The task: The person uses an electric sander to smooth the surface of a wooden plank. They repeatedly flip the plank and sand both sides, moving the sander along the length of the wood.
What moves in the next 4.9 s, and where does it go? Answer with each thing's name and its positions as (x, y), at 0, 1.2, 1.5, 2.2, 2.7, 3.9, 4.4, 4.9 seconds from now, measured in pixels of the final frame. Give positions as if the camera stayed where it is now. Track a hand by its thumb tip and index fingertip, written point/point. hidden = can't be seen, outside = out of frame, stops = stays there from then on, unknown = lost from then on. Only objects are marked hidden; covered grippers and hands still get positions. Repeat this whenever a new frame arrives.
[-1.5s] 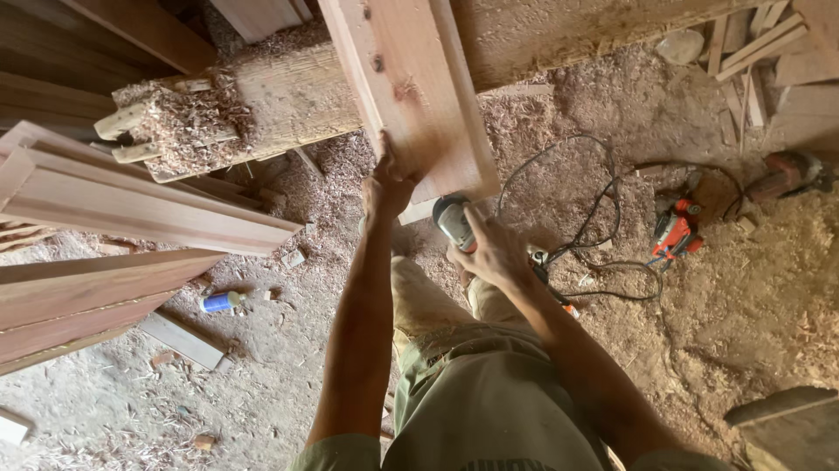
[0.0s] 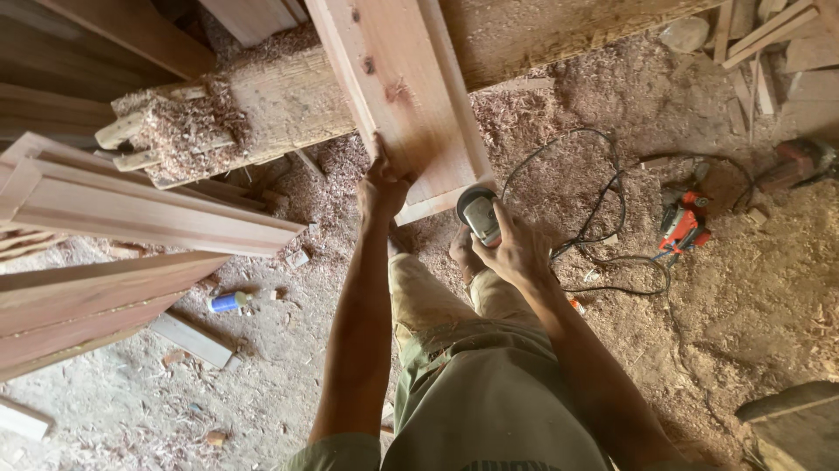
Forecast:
light wooden panel with bevelled edges: (400, 89) (413, 100) (410, 96) (399, 80) (442, 87) (480, 41) (469, 43) (467, 45)
handheld electric disc sander: (484, 222) (465, 233) (471, 224) (509, 252) (712, 266) (684, 226) (427, 185) (314, 187)
left hand: (413, 172)/(369, 133) (417, 174)/(376, 134) (416, 172)/(376, 134) (395, 178)/(366, 157) (517, 170)/(530, 166) (404, 124)/(412, 121) (276, 125)/(251, 121) (320, 123)/(281, 101)
right hand: (474, 237)/(494, 198) (455, 245)/(470, 209) (460, 236)/(478, 199) (497, 263)/(515, 234) (689, 262)/(737, 252) (660, 227)/(704, 217) (421, 200)/(436, 164) (312, 209)/(317, 160)

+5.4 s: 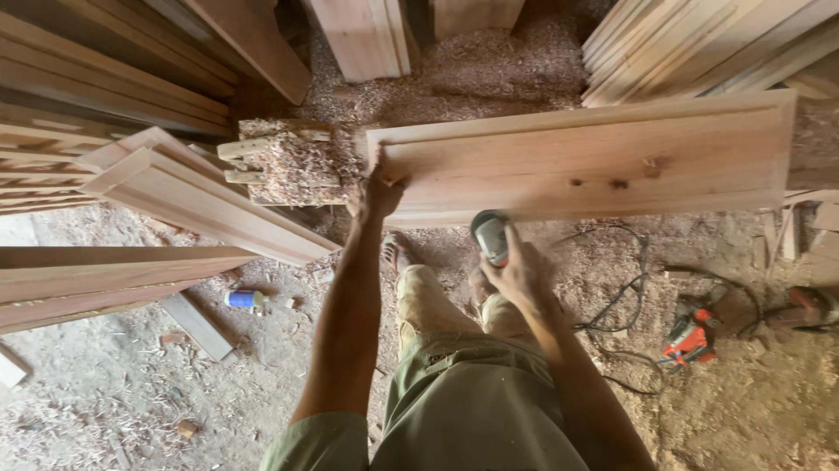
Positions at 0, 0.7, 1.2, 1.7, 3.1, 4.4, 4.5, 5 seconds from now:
light wooden panel with bevelled edges: (574, 160) (569, 164) (567, 164) (571, 161) (575, 181) (569, 184) (569, 184) (585, 181)
handheld electric disc sander: (493, 242) (502, 244) (428, 245) (392, 256) (732, 262) (793, 275) (766, 270) (683, 259)
left hand: (412, 175)/(379, 140) (403, 182)/(371, 149) (415, 179)/(382, 146) (419, 185)/(392, 156) (557, 198)/(520, 150) (557, 197)/(518, 149) (558, 197)/(519, 150) (552, 193)/(529, 154)
right hand: (484, 254)/(508, 223) (494, 260)/(518, 227) (423, 264)/(441, 224) (380, 267)/(393, 224) (716, 279)/(754, 248) (771, 284)/(814, 269) (746, 282)/(790, 263) (667, 274)/(707, 242)

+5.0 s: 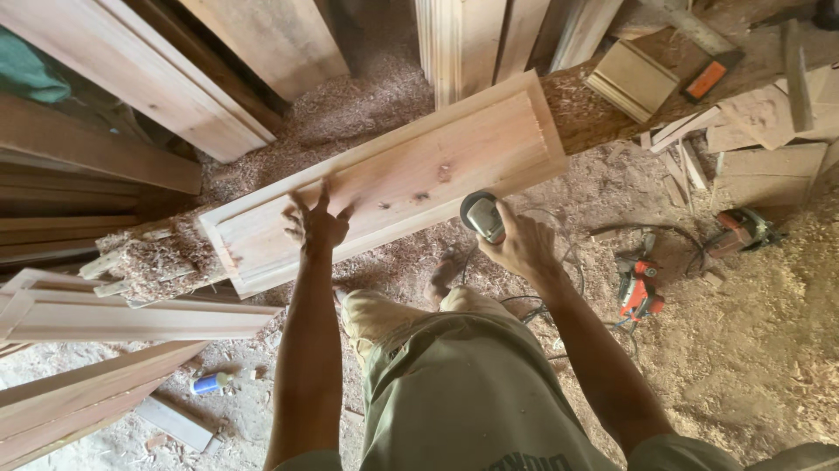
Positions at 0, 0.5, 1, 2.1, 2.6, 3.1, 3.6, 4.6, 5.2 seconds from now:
light wooden panel with bevelled edges: (385, 184) (398, 183) (429, 175) (375, 213) (306, 217) (292, 153) (300, 166) (310, 195) (311, 198)
handheld electric disc sander: (486, 221) (419, 249) (371, 274) (557, 248) (547, 221) (566, 228) (486, 259) (342, 316) (357, 311)
left hand: (356, 207)/(324, 180) (345, 219)/(329, 184) (326, 226)/(335, 188) (275, 346)/(284, 352) (341, 360)/(350, 370) (377, 279)/(391, 275) (327, 271)/(311, 268) (323, 259)/(284, 230) (323, 261)/(285, 231)
right hand: (481, 240)/(498, 199) (417, 268)/(428, 226) (368, 289)/(378, 257) (534, 252)/(575, 233) (527, 228)/(560, 204) (546, 238)/(580, 209) (472, 272)/(495, 238) (341, 331)/(346, 293) (360, 329)/(363, 290)

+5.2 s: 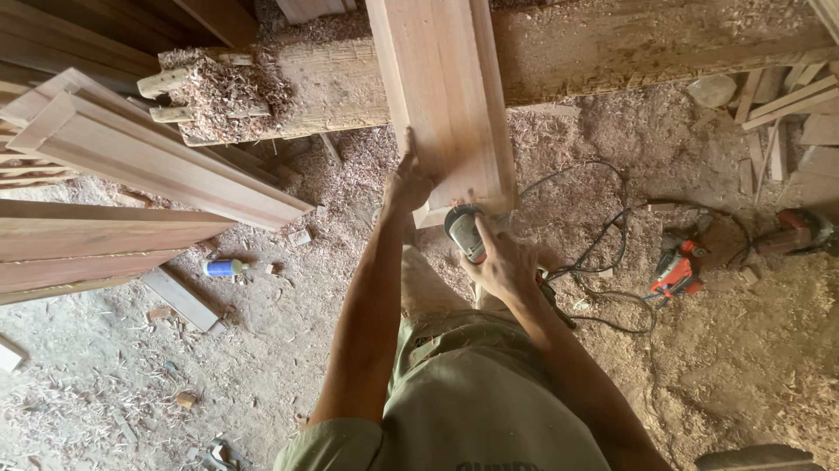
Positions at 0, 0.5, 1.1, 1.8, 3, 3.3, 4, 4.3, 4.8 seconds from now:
handheld electric disc sander: (467, 235) (442, 241) (450, 246) (427, 256) (506, 236) (544, 246) (453, 257) (515, 253) (679, 263)
left hand: (434, 173)/(402, 128) (440, 176)/(406, 127) (437, 176)/(407, 129) (437, 180)/(405, 130) (438, 178)/(407, 135) (440, 181)/(408, 135) (442, 184)/(412, 136) (443, 186)/(431, 160) (522, 235)/(512, 219)
right hand: (464, 256)/(481, 215) (440, 261)/(450, 217) (449, 266)/(461, 225) (427, 275)/(429, 231) (496, 255)/(523, 222) (529, 261)/(562, 231) (454, 277)/(465, 232) (504, 265)/(528, 236) (660, 263)/(704, 248)

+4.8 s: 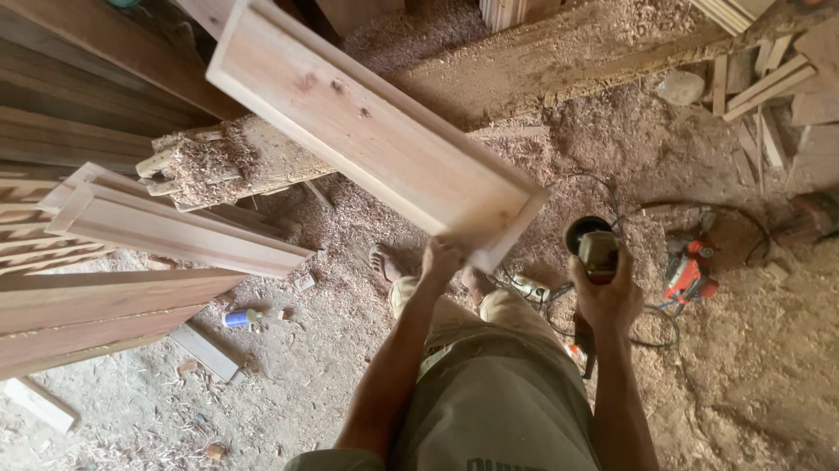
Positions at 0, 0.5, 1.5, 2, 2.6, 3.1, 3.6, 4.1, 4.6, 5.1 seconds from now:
light wooden panel with bevelled edges: (374, 136) (375, 137) (360, 131) (373, 119) (358, 64) (364, 120) (378, 125) (373, 129) stops
handheld electric disc sander: (596, 259) (641, 247) (642, 216) (649, 196) (588, 212) (428, 256) (377, 258) (429, 245) (397, 252) (370, 260)
left hand: (456, 252)/(448, 239) (417, 195)/(423, 202) (400, 188)/(395, 191) (349, 235)/(353, 256) (370, 196)/(360, 212) (362, 193)/(329, 152) (374, 191)/(342, 154) (368, 190)/(336, 155) stops
right hand: (577, 261)/(618, 241) (618, 251)/(668, 235) (618, 220)/(672, 206) (620, 207)/(675, 188) (564, 223)/(609, 195) (422, 274)/(437, 237) (377, 276)/(383, 234) (423, 261)/(439, 225) (396, 273)/(409, 231) (369, 279)/(377, 238)

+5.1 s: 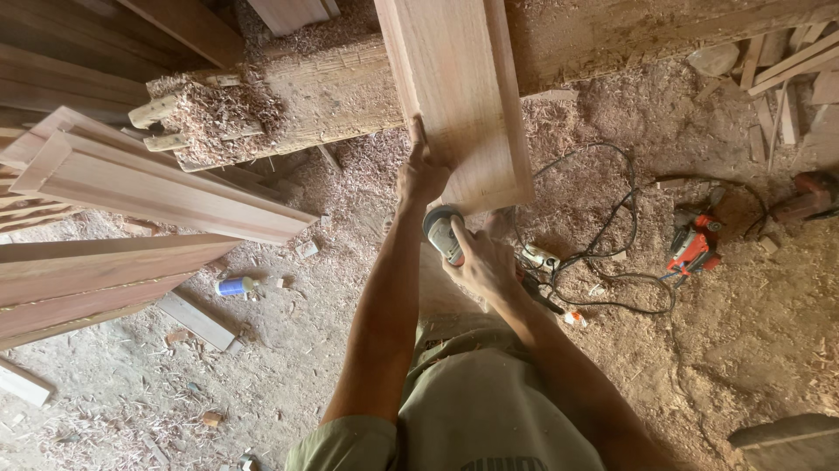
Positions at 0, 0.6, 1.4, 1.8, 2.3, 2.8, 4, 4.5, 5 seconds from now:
light wooden panel with bevelled edges: (455, 94) (461, 82) (456, 66) (461, 62) (447, 46) (438, 39) (503, 69) (525, 70) (522, 61)
handheld electric disc sander: (447, 238) (481, 231) (516, 230) (575, 227) (533, 220) (690, 244) (743, 219) (620, 194) (383, 196)
left hand: (450, 159)/(409, 112) (446, 161)/(417, 116) (442, 165)/(422, 121) (459, 162)/(424, 120) (449, 159)/(421, 114) (476, 187)/(463, 169) (471, 135)/(474, 134) (368, 163)/(365, 171) (335, 112)/(292, 73)
right hand: (444, 258)/(456, 215) (475, 252)/(495, 211) (509, 251)/(537, 214) (556, 240)/(591, 210) (522, 239)/(546, 208) (669, 249)/(718, 234) (722, 221)/(771, 208) (597, 205)/(639, 178) (381, 213)/(398, 177)

